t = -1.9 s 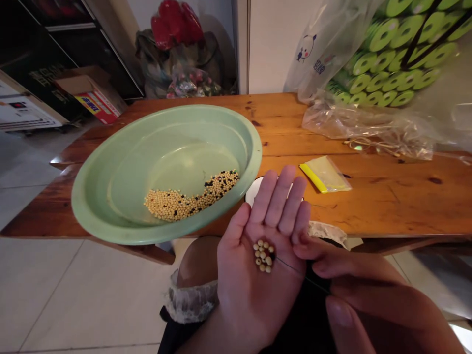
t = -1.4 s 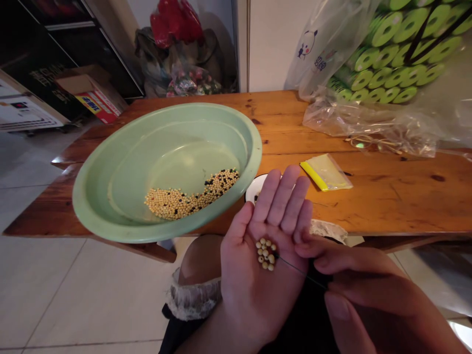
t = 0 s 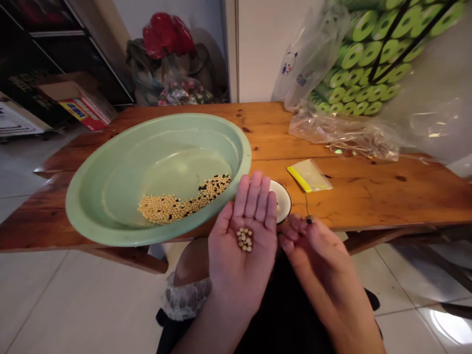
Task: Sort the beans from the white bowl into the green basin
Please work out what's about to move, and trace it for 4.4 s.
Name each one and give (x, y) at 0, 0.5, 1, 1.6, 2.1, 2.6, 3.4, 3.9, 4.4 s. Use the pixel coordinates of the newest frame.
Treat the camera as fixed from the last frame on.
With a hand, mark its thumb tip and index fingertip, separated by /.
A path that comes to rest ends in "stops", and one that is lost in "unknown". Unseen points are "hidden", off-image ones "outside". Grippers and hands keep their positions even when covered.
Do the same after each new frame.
handful of pale beads: (245, 239) (246, 236) hidden hidden hidden (241, 240) (256, 238) (260, 238) (259, 235)
thin metal needle: (307, 206) (312, 202) (271, 203) hidden hidden hidden (277, 247) (281, 249) (276, 243)
black bead: (309, 221) (309, 208) (277, 203) hidden hidden hidden hidden hidden hidden
left hand: (236, 204)/(243, 176) (238, 206)/(244, 185) (247, 197)/(250, 233) (267, 202)/(265, 229) (274, 203)/(261, 231) (236, 199)/(235, 228) (238, 195)/(259, 181) (243, 197)/(263, 183) (245, 201)/(259, 188)
right hand: (306, 224)/(304, 235) (308, 212)/(306, 217) (280, 209)/(280, 214) (275, 206)/(265, 199) (278, 205)/(274, 209) (296, 258)/(300, 270) (289, 257)/(295, 274) (293, 252)/(296, 265) (289, 248)/(291, 259)

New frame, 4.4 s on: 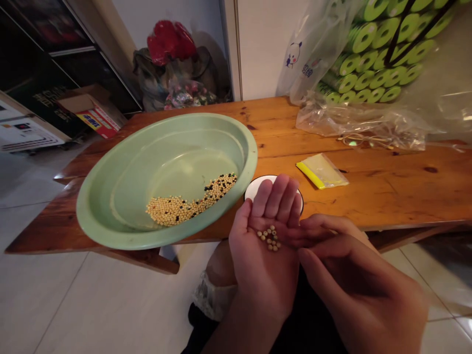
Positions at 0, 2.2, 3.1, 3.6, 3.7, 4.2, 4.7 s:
handful of pale beads: (269, 238) (253, 263) (246, 259) stops
thin metal needle: (289, 247) (271, 284) (265, 275) (261, 276) (263, 276) (259, 271) (296, 233)
left hand: (253, 200)/(268, 185) (250, 236)/(235, 237) (241, 227)/(233, 232) (235, 227)/(232, 222) (235, 226)/(235, 218) (233, 226)/(238, 216) (236, 227)/(233, 220)

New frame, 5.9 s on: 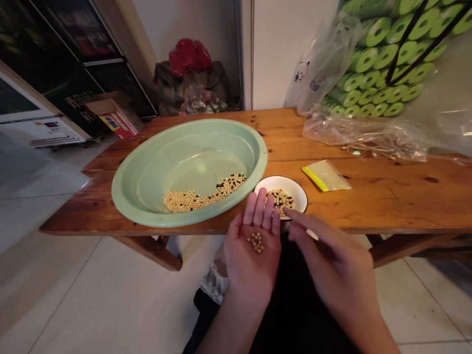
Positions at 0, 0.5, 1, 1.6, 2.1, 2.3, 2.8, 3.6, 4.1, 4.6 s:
thin metal needle: hidden (272, 248) (273, 248) (269, 247) (292, 227) (292, 212) (291, 184) (272, 243) (267, 240) hidden
left hand: (244, 212)/(252, 194) (243, 211)/(255, 193) (244, 212)/(258, 195) (243, 212)/(257, 196) (244, 213)/(254, 198) (244, 215)/(254, 199) (243, 215)/(252, 198) (243, 214)/(253, 197) (248, 212)/(263, 200) (249, 212)/(266, 201)
right hand: (293, 224)/(283, 211) (284, 251)/(276, 250) (282, 249)/(277, 248) (280, 250)/(273, 249) (301, 237)/(300, 221) (319, 226)/(310, 210) (290, 179)/(289, 182) (286, 251)/(279, 245) (277, 244)/(271, 245) (275, 243)/(265, 237)

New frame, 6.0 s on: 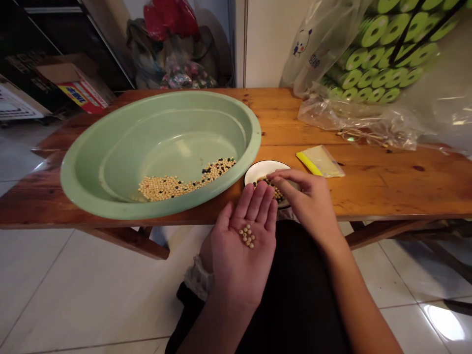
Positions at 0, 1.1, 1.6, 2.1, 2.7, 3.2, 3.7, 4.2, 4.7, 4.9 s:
thin metal needle: hidden (255, 238) (257, 237) (259, 236) (261, 236) (279, 221) (289, 181) (280, 184) (261, 235) (259, 234)
single pale bead: hidden hidden hidden hidden (252, 236) (276, 220) hidden hidden hidden hidden
right hand: (277, 178)/(271, 182) (266, 241)/(254, 239) (269, 241)/(254, 238) (266, 242)/(251, 235) (273, 242)/(261, 237) (281, 228)/(277, 209) (293, 173)/(291, 171) (285, 187)/(281, 180) (273, 239)/(263, 239) (271, 239)/(262, 240)

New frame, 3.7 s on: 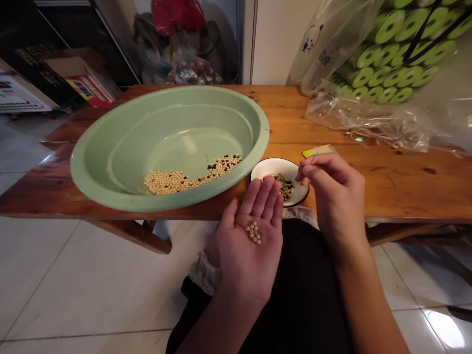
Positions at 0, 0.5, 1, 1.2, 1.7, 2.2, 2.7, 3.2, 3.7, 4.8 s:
thin metal needle: (298, 179) (289, 181) (269, 232) (266, 231) (264, 230) (269, 227) (274, 223) (323, 188) (288, 179) (270, 244)
single pale bead: hidden hidden hidden hidden hidden hidden (272, 221) (320, 195) hidden hidden
left hand: (241, 198)/(256, 183) (239, 199)/(252, 183) (242, 198)/(262, 183) (244, 197)/(265, 183) (245, 197)/(266, 185) (249, 197)/(269, 185) (250, 199)/(267, 185) (261, 198)/(265, 179) (259, 195)/(262, 181) (243, 197)/(264, 182)
right hand: (302, 170)/(301, 168) (294, 184)/(290, 178) (281, 236)/(271, 235) (279, 236)/(270, 237) (274, 236)/(264, 232) (272, 238)/(261, 233) (279, 225)/(274, 225) (317, 196)/(312, 191) (296, 175)/(289, 179) (279, 252)/(266, 238)

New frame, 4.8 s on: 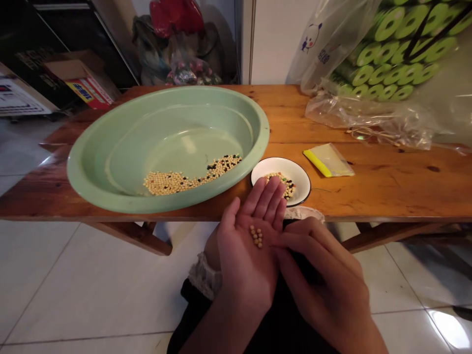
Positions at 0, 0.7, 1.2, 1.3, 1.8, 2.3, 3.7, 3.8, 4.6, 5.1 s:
thin metal needle: (271, 246) (267, 247) (267, 249) (266, 247) (267, 249) (268, 248) hidden hidden (309, 188) (285, 177)
left hand: (242, 197)/(264, 181) (246, 198)/(269, 182) (246, 199)/(269, 182) (246, 198)/(269, 182) (246, 199)/(269, 183) (246, 200)/(271, 184) (253, 201)/(276, 187) (252, 200)/(274, 187) (250, 200)/(267, 187) (246, 201)/(260, 186)
right hand: (281, 254)/(266, 239) (278, 258)/(263, 236) (280, 260)/(264, 240) (279, 259)/(263, 239) (278, 259)/(265, 244) (277, 255)/(263, 241) (282, 252)/(266, 240) (283, 251)/(267, 240) (320, 183)/(314, 181) (296, 170)/(288, 171)

